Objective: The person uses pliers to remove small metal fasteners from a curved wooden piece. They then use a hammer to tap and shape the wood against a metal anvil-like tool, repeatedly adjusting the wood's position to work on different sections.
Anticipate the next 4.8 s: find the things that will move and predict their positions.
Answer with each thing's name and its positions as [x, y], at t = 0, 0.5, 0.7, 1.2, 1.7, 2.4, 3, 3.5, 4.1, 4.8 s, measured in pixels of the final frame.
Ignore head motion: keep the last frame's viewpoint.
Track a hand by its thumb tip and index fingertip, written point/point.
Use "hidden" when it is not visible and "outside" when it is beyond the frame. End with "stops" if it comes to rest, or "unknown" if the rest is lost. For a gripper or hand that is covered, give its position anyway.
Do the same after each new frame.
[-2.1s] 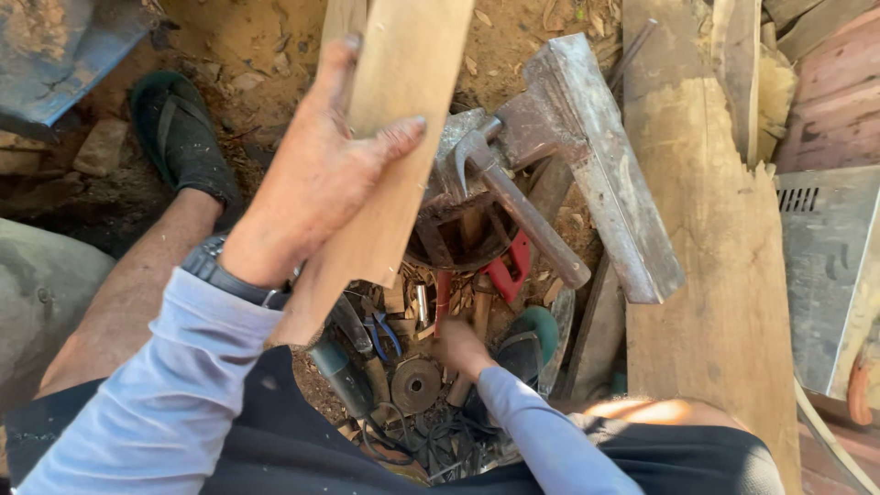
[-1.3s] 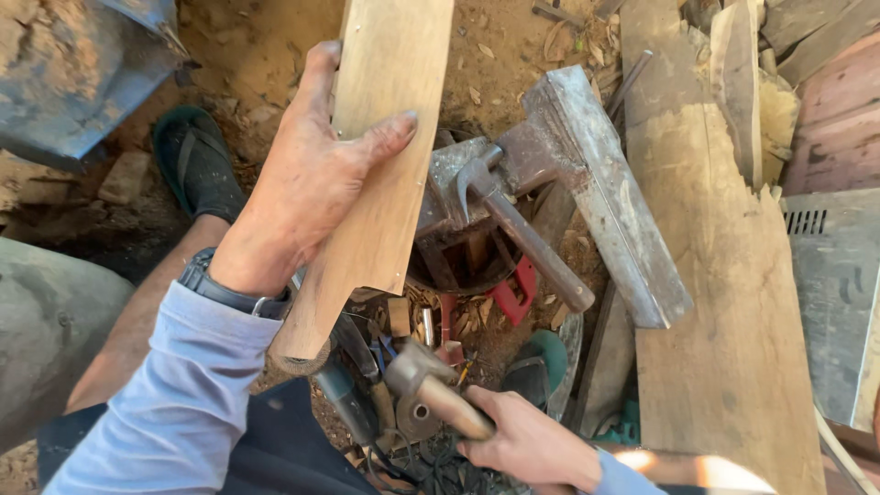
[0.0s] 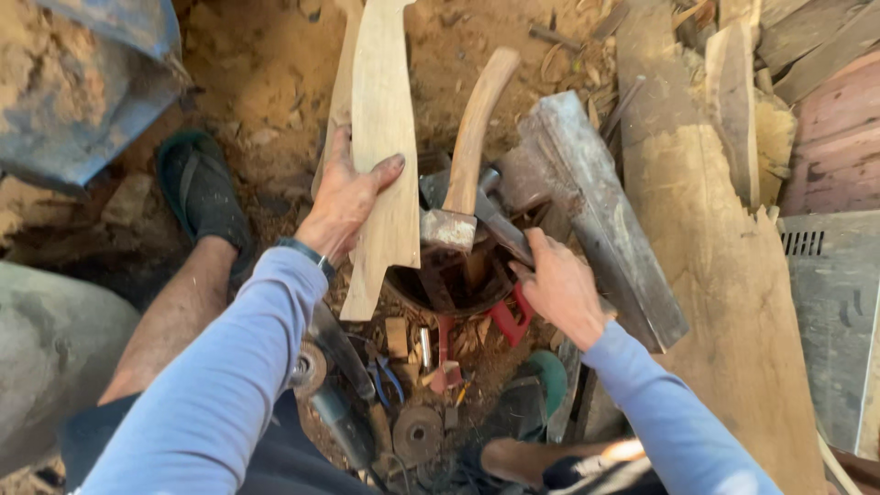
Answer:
pale curved wooden sheath: [385, 138] [404, 137] [394, 135] [372, 192] [368, 180] [363, 177] [339, 148] [346, 163] [356, 178] [348, 90]
claw hammer: [506, 231] [561, 257] [528, 258] [512, 264] [513, 264] [523, 254] [467, 359] [490, 366] stops
wooden-handled hatchet: [465, 165] [465, 165] [465, 165] [465, 165] [465, 165] [465, 165] [465, 165] [465, 158] [381, 356] [399, 405]
left hand: [401, 159]/[368, 124] [416, 160]/[376, 117] [415, 144]/[372, 104] [399, 204]/[362, 197] [395, 193]/[347, 195] [425, 213]/[367, 197] [366, 162]/[315, 132] [353, 131]/[326, 85] [364, 151]/[342, 104] [356, 88]/[316, 30]
right hand: [514, 264]/[531, 238] [538, 274]/[538, 278] [503, 265]/[511, 280] [492, 269]/[492, 280] [488, 268]/[487, 279] [510, 267]/[514, 285] [499, 384]/[491, 357] [432, 219]/[452, 161] [430, 401]/[397, 392] [317, 288]/[325, 252]

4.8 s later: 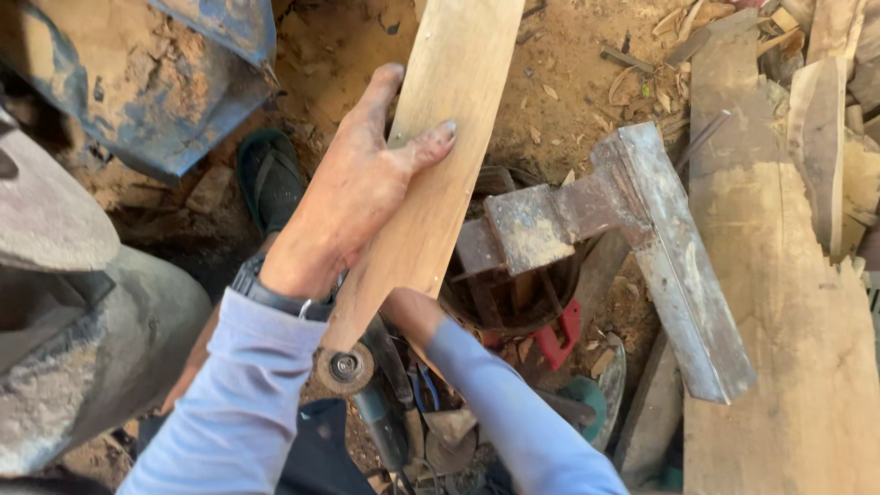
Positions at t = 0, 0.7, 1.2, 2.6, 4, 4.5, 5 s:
pale curved wooden sheath: [443, 124] [453, 82] [466, 78] [381, 57] [460, 168] [460, 171] [470, 174]
claw hammer: [557, 404] [557, 404] [557, 404] [557, 404] [557, 404] [501, 378] [605, 403]
sledgehammer: hidden hidden hidden [452, 148] [531, 199] stops
tan wooden sheath piece: hidden hidden [369, 29] [350, 137] stops
machete with pale handle: hidden hidden [372, 61] hidden [374, 152] stops
left hand: [456, 126]/[413, 62] [455, 115]/[435, 77] [459, 121]/[438, 83] [384, 113]/[348, 70] [467, 196]/[450, 169] [478, 207]/[443, 178] [478, 208]/[444, 179]
right hand: [370, 297]/[380, 262] [367, 225]/[386, 211] [344, 210]/[359, 205] [412, 62]/[408, 73] [577, 280]/[589, 292] [513, 400]/[520, 368] [589, 411]/[596, 402]

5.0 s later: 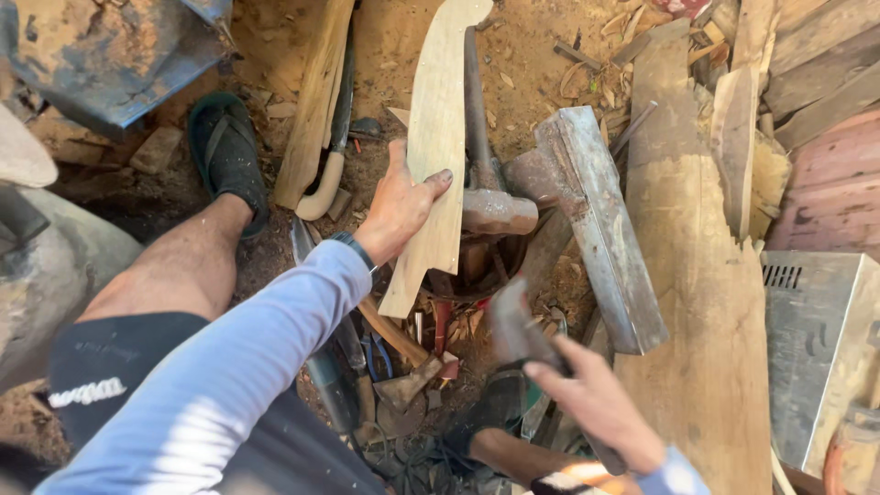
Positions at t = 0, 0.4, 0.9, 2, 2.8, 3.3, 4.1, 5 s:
pale curved wooden sheath: [437, 144] [433, 145] [440, 143] [437, 139] [518, 234] [470, 286] [433, 277] [433, 278]
claw hammer: [543, 364] [542, 253] [523, 245] [528, 237] [599, 253] [537, 270] [544, 241] [533, 241]
left hand: [443, 176]/[413, 148] [441, 171]/[416, 149] [447, 174]/[418, 147] [447, 169]/[420, 146] [416, 212]/[455, 179] [430, 176]/[413, 150] [450, 180]/[411, 154] [453, 185]/[433, 165]
right hand: [527, 371]/[535, 365] [515, 252]/[536, 265] [494, 242]/[521, 244] [501, 236]/[526, 239] [612, 215]/[567, 229] [493, 299]/[510, 267] [522, 241]/[546, 236] [503, 238]/[531, 243]

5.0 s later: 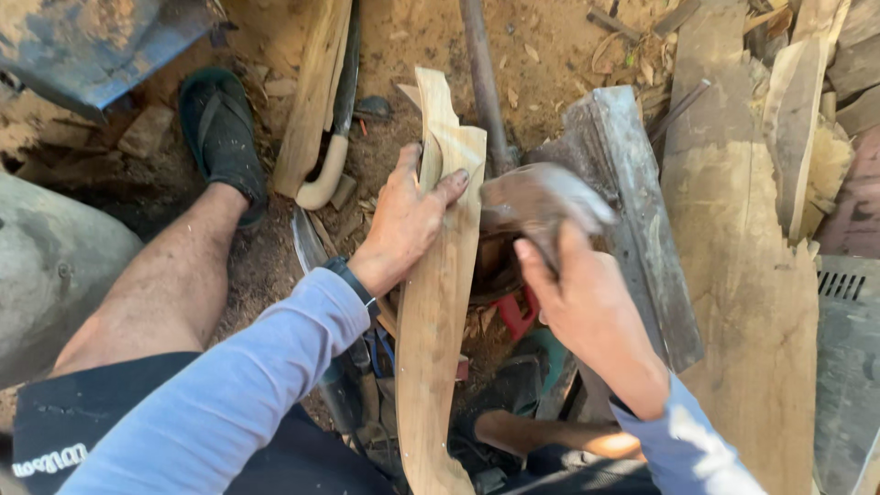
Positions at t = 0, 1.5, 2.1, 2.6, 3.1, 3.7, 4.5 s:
pale curved wooden sheath: [435, 289] [374, 324] [368, 331] [368, 331] [364, 335] [353, 326] [481, 147]
claw hammer: [553, 254] [565, 259] [541, 255] [539, 255] [541, 256] [564, 250] [603, 288]
left hand: [460, 183]/[437, 157] [451, 209]/[412, 178] [448, 211]/[424, 194] [444, 213]/[423, 195] [447, 212]/[421, 191] [453, 211]/[428, 185] [502, 278]/[539, 269]
right hand: [517, 248]/[549, 254] [538, 237]/[552, 246] [514, 233]/[540, 255] [513, 239]/[538, 259] [509, 238]/[539, 260] [541, 222]/[551, 247] [601, 251]/[559, 242]

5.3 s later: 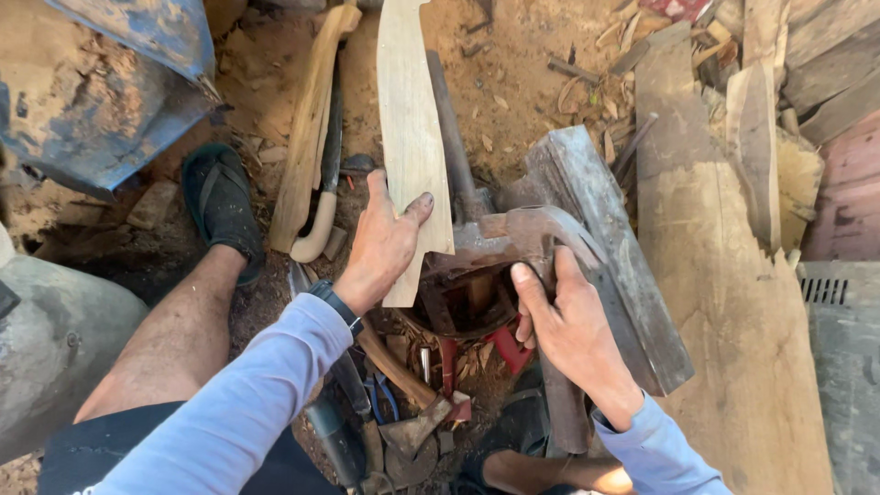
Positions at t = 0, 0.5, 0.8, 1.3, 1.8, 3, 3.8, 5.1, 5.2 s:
pale curved wooden sheath: [413, 138] [419, 145] [425, 147] [421, 144] [421, 145] [399, 343] [409, 371] [408, 375] [408, 382]
claw hammer: [546, 296] [520, 283] [521, 288] [515, 281] [519, 282] [524, 341] [517, 273] [519, 274] [512, 287]
left hand: [426, 196]/[393, 175] [433, 195]/[398, 170] [435, 195]/[398, 171] [434, 193]/[401, 172] [432, 197]/[398, 176] [419, 201]/[388, 178] [434, 251]/[420, 240] stops
right hand: [516, 269]/[535, 287] [488, 267]/[514, 283] [489, 267]/[514, 284] [488, 265]/[512, 281] [487, 266]/[509, 284] [494, 320]/[498, 302] [475, 254]/[508, 259] [473, 260]/[509, 270] [477, 268]/[511, 280]

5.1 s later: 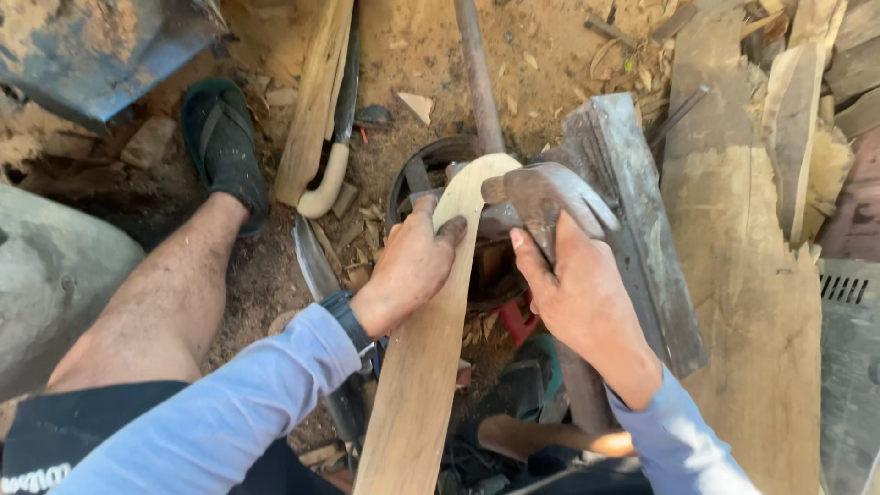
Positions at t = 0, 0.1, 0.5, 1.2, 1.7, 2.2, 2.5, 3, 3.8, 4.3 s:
pale curved wooden sheath: [422, 351] [422, 357] [434, 254] [435, 58] [484, 83] [476, 92] [470, 95] [467, 96] [441, 65] [438, 77]
claw hammer: [553, 254] [543, 267] [653, 272] [619, 278] [561, 283] [559, 256] [558, 248] [558, 258] [567, 257] [543, 249]
left hand: [457, 226]/[440, 212] [457, 222]/[443, 206] [501, 155]/[483, 114] [457, 189]/[502, 147] [483, 130]/[449, 108] [477, 130]/[444, 101] [473, 126]/[443, 103] [471, 126]/[440, 108] [459, 90]/[413, 57] [454, 95]/[418, 68]
right hand: [504, 236]/[541, 249] [508, 244]/[541, 260] [650, 209]/[628, 225] [587, 277]/[577, 243] [515, 264]/[547, 219] [527, 237]/[546, 246] [527, 229]/[543, 238] [521, 236]/[544, 254] [536, 235]/[558, 239] [510, 232]/[539, 240]

